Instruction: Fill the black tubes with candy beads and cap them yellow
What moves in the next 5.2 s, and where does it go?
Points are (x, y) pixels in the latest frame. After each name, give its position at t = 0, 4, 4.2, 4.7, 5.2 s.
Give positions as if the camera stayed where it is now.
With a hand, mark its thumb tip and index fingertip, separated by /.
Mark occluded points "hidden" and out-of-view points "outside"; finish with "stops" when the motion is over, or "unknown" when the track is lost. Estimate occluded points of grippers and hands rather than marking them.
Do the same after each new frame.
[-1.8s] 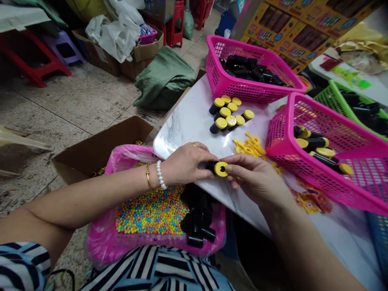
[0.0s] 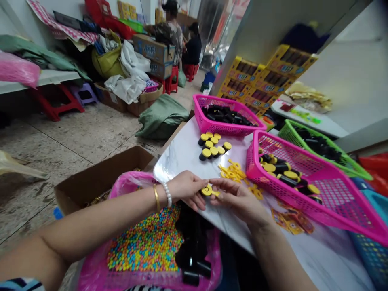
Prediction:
black tube: hidden (182, 229) (198, 206) (203, 180) (202, 183)
yellow cap: hidden hidden hidden (226, 173) (213, 181)
left hand: (211, 180)/(209, 195) (180, 239)/(188, 229) (198, 209)/(209, 201) (204, 190)/(206, 177) (204, 190)/(204, 181)
right hand: (217, 194)/(211, 183) (249, 208)/(248, 204) (238, 195)/(236, 194) (228, 174)/(232, 174) (218, 187)/(213, 179)

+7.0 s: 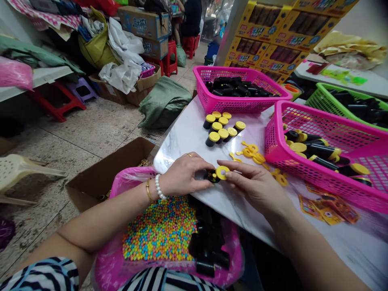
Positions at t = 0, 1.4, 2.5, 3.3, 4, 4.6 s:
yellow cap: (222, 172) (216, 176) (214, 177) hidden hidden hidden
left hand: (212, 183)/(217, 173) (219, 175)/(223, 190) (216, 190)/(213, 179) (192, 215)/(195, 202) (160, 232)/(157, 233) (156, 239)/(168, 231)
right hand: (225, 174)/(217, 165) (215, 175)/(222, 173) (210, 170)/(209, 169) (241, 257)/(232, 241) (200, 237)/(196, 226) (197, 232)/(193, 223)

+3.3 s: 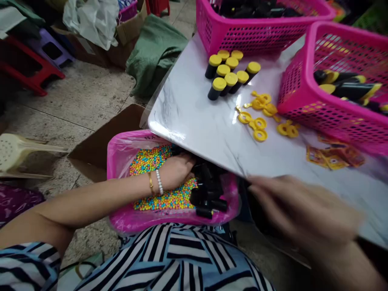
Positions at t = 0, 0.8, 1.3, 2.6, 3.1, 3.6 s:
black tube: hidden hidden (161, 187) (220, 141) (220, 141) (216, 142)
yellow cap: (260, 135) (260, 135) (260, 135) (257, 138) (251, 132) (225, 140)
left hand: (193, 174)/(196, 163) (164, 189)/(162, 190) (161, 194)/(171, 187) (225, 155)/(225, 135) (226, 154)/(223, 137) (225, 151)/(221, 140)
right hand: (240, 201)/(233, 189) (202, 189)/(197, 181) (198, 186)/(194, 179) (244, 142)/(258, 141) (247, 135)/(248, 134) (223, 134)/(232, 136)

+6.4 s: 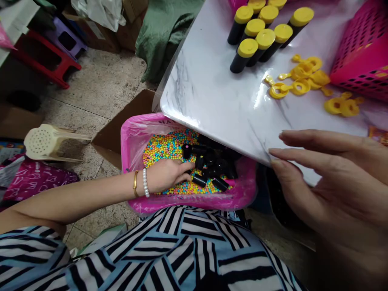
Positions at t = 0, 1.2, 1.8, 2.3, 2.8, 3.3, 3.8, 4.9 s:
black tube: hidden (196, 177) (239, 116) (239, 118) (235, 119) (234, 120) (238, 121) (236, 125)
yellow cap: hidden hidden (282, 84) (275, 109) (247, 113) (245, 113) (244, 117) (243, 128)
left hand: (186, 176)/(193, 168) (190, 180)/(202, 177) (238, 132)/(247, 103) (242, 128)/(243, 114) (241, 129)/(243, 117) (240, 126)/(236, 122) (246, 109)/(246, 111) (222, 138)/(234, 116)
right hand: (270, 164)/(273, 152) (282, 168)/(280, 161) (292, 89)/(292, 80) (276, 102)/(278, 102) (249, 108)/(247, 104) (243, 111)/(245, 111) (245, 108)/(260, 115) (253, 118)/(264, 114)

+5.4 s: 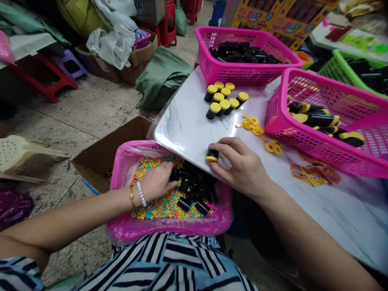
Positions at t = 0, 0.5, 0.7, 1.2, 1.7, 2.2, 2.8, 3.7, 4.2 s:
black tube: hidden hidden hidden hidden (187, 187) (213, 146) (212, 146) (208, 147) (213, 145)
yellow cap: hidden (229, 148) (229, 148) (228, 149) (230, 154) (231, 154) (236, 153) (217, 147) (219, 145)
left hand: (177, 182)/(172, 172) (173, 185)/(169, 186) (173, 192)/(173, 193) (178, 210)/(176, 211) (186, 191)/(196, 184) (217, 157)/(217, 139) (216, 155)/(213, 143) (215, 154)/(213, 147) (218, 139)/(217, 155)

